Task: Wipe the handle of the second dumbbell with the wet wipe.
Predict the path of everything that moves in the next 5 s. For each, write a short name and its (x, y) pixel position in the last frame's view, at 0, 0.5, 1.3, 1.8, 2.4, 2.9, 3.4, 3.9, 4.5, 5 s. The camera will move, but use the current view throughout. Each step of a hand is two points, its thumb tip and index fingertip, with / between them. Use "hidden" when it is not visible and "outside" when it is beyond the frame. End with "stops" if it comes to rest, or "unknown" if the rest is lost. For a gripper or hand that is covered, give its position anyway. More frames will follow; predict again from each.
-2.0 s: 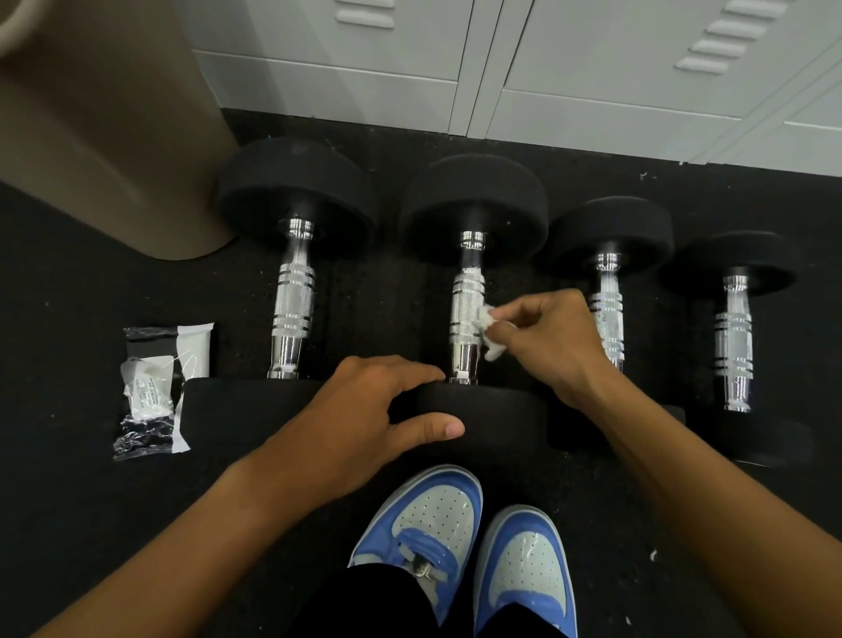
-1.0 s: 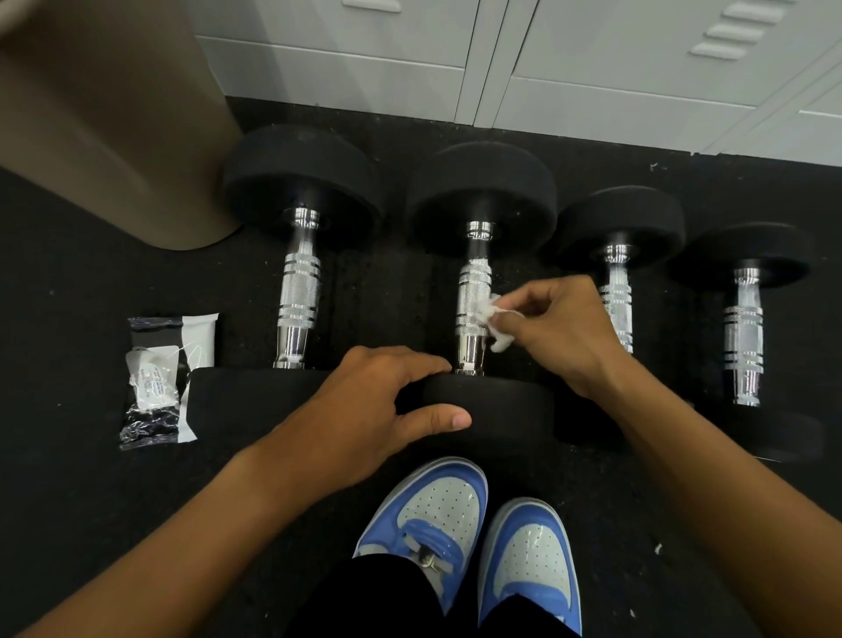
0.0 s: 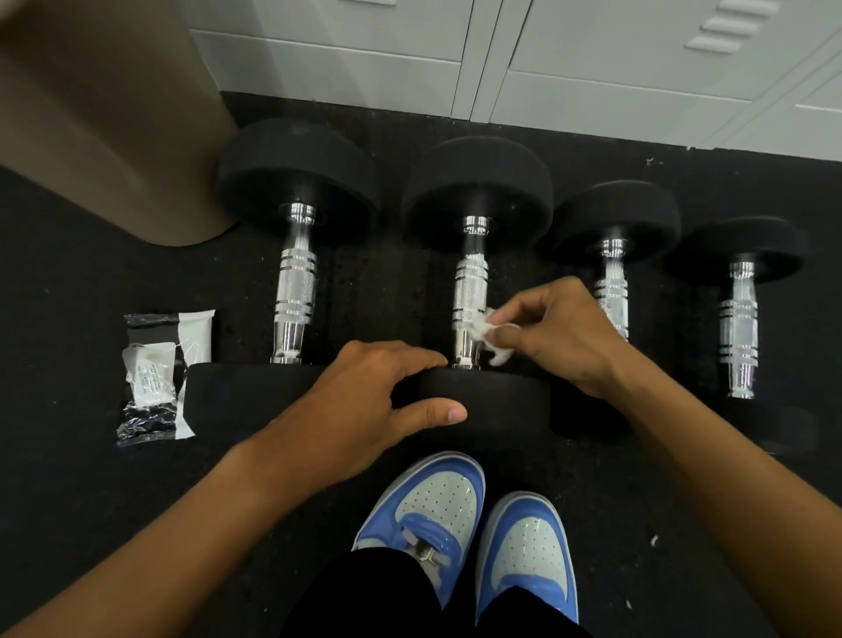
white wet wipe: (489, 335) (476, 360) (494, 338) (487, 326) (491, 290) (492, 249) (489, 269) (495, 259) stops
right hand: (485, 337)/(490, 331) (477, 364)/(478, 358) (480, 332)/(488, 327) (478, 318)/(484, 317) (483, 284)/(487, 284) (492, 237)/(491, 232) (491, 263)/(483, 259) (498, 247)/(488, 246) (488, 257)/(476, 242) (493, 268)/(482, 251)

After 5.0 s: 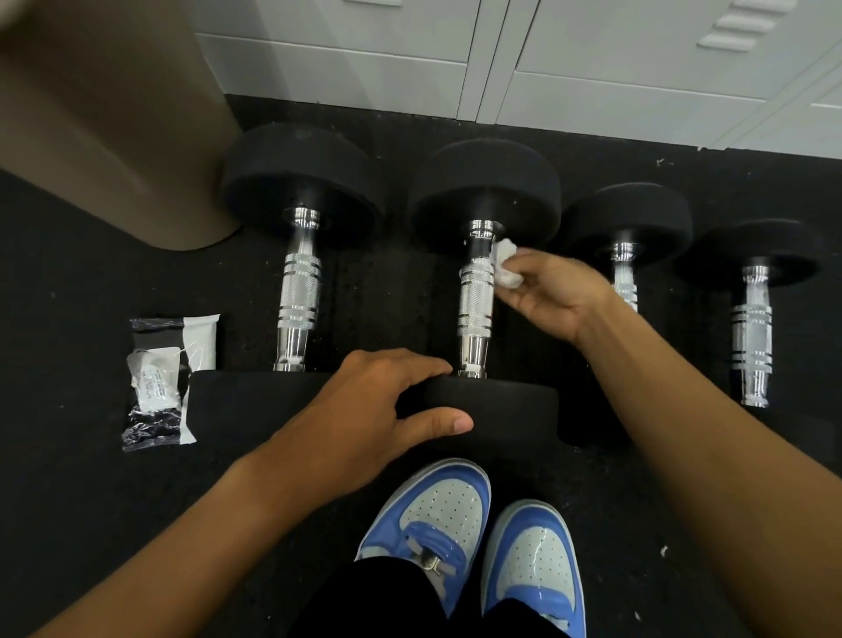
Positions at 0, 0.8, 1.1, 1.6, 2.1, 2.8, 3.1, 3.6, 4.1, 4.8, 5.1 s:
white wet wipe: (505, 263) (496, 257) (500, 266) (453, 293) (496, 311) (502, 316) (495, 317) (502, 310) (450, 348) (452, 346) (456, 334)
right hand: (499, 272)/(488, 255) (497, 278)/(478, 255) (495, 288)/(482, 259) (479, 308)/(458, 293) (487, 318)/(469, 304) (494, 309)/(483, 297) (490, 318)/(469, 305) (499, 317)/(479, 301) (480, 357)/(449, 344) (489, 361)/(455, 348) (489, 348)/(460, 330)

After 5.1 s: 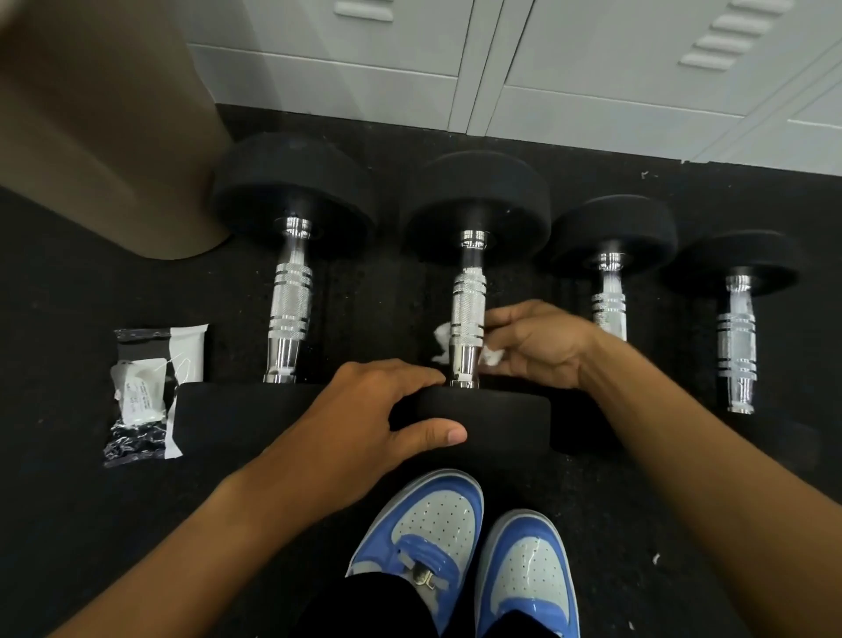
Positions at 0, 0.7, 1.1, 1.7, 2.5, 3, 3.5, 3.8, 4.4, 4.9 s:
white wet wipe: (447, 343) (488, 334) (488, 351) (504, 346) (500, 313) (497, 322) (494, 277) (499, 271) (494, 299) (504, 296)
right hand: (480, 358)/(451, 340) (486, 337)/(464, 324) (485, 359)/(460, 346) (508, 345)/(485, 337) (496, 314)/(482, 307) (489, 322)/(473, 315) (490, 288)/(478, 272) (496, 279)/(484, 263) (488, 302)/(472, 291) (505, 300)/(488, 270)

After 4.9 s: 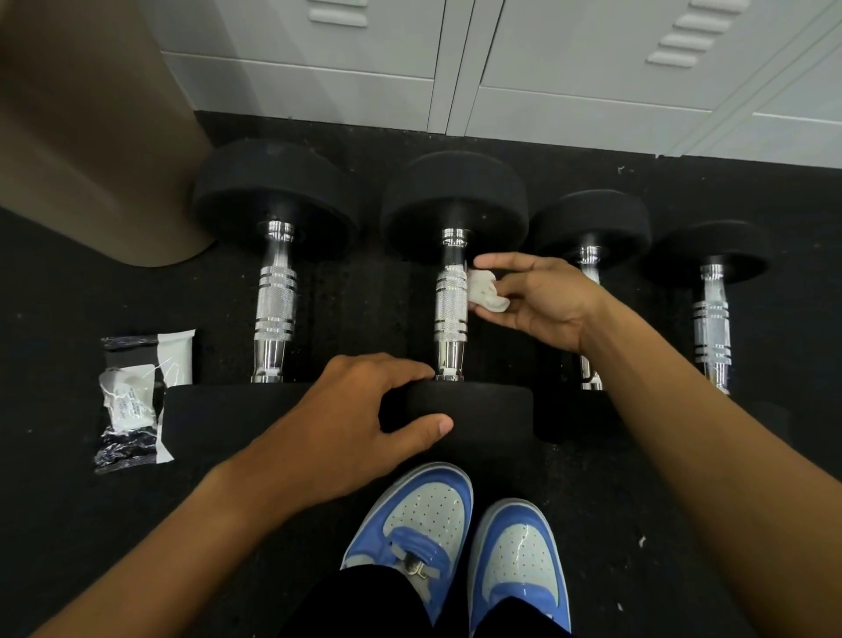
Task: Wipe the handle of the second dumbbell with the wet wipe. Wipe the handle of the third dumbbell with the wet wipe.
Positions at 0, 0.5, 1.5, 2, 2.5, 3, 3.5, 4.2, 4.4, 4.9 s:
white wet wipe: (485, 291) (564, 278) (639, 284) (595, 281) (606, 265) (591, 265) (585, 288) (585, 298) (593, 276) (572, 308)
left hand: (453, 423)/(442, 366) (560, 423)/(563, 370) (615, 441)/(609, 382) (616, 433)/(602, 378) stops
right hand: (487, 295)/(470, 266) (566, 282)/(563, 250) (639, 290)/(646, 264) (597, 287)/(587, 275) (603, 267)/(602, 285) (588, 271)/(583, 285) (588, 302)/(580, 298) (584, 313)/(579, 305) (589, 280)/(583, 280) (576, 324)/(568, 322)

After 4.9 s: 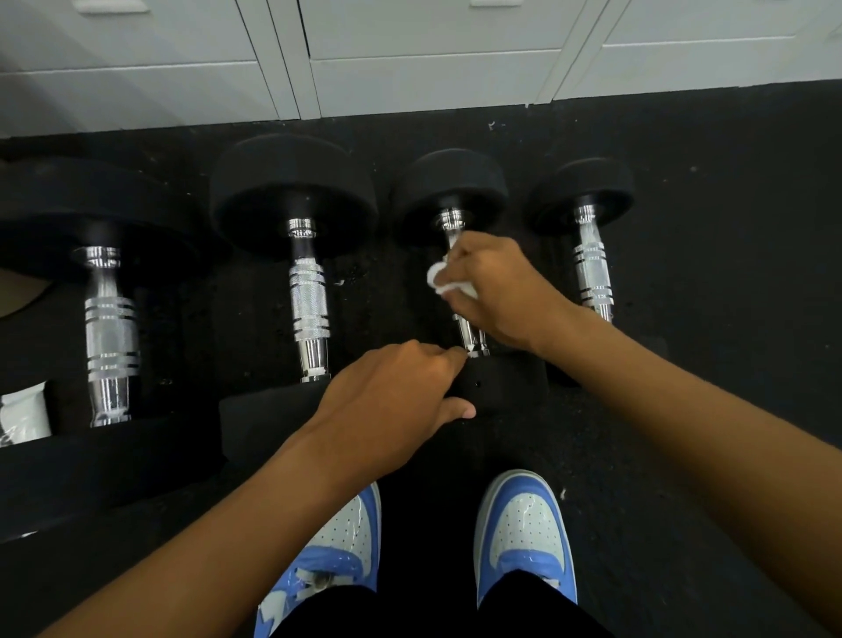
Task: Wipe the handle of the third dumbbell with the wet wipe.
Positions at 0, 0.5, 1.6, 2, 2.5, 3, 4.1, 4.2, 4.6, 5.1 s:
white wet wipe: (443, 279) (467, 282) (476, 312) (475, 307) (448, 319) (468, 332) (457, 302) (457, 288) (453, 265) (440, 254)
right hand: (449, 294)/(444, 294) (465, 291)/(461, 281) (466, 315)/(464, 303) (465, 315)/(463, 305) (445, 331)/(440, 325) (463, 342)/(461, 337) (456, 320)/(446, 312) (455, 297)/(441, 287) (450, 264)/(452, 261) (436, 252)/(436, 253)

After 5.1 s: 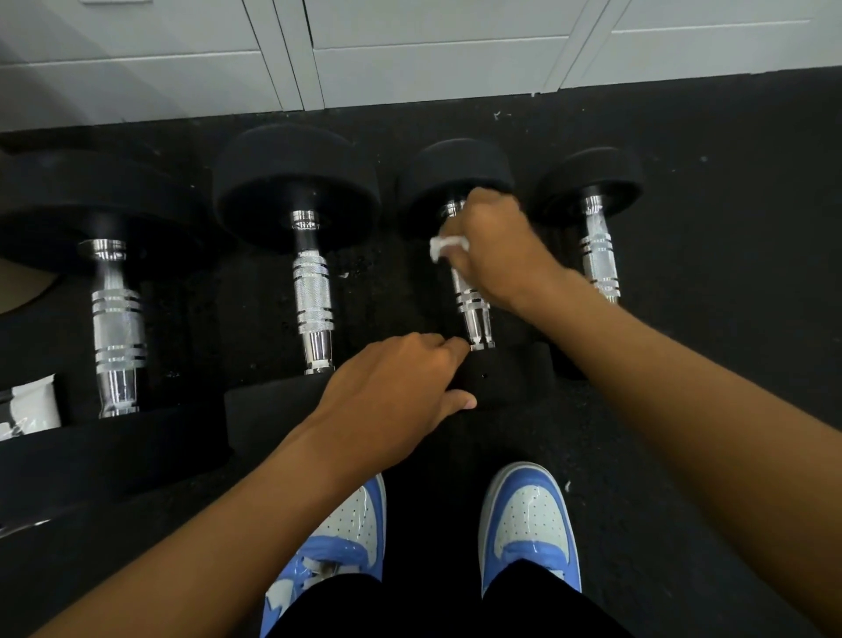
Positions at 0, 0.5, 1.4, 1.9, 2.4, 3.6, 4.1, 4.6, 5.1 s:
white wet wipe: (445, 246) (440, 278) (458, 253) (456, 222) (441, 245) (450, 249) (461, 254) (486, 240) (479, 233)
right hand: (441, 244)/(440, 245) (445, 276)/(439, 276) (462, 265)/(463, 253) (472, 223)/(466, 236) (455, 247)/(446, 249) (459, 249)/(455, 245) (468, 260)/(465, 258) (489, 242)/(481, 253) (486, 233)/(479, 241)

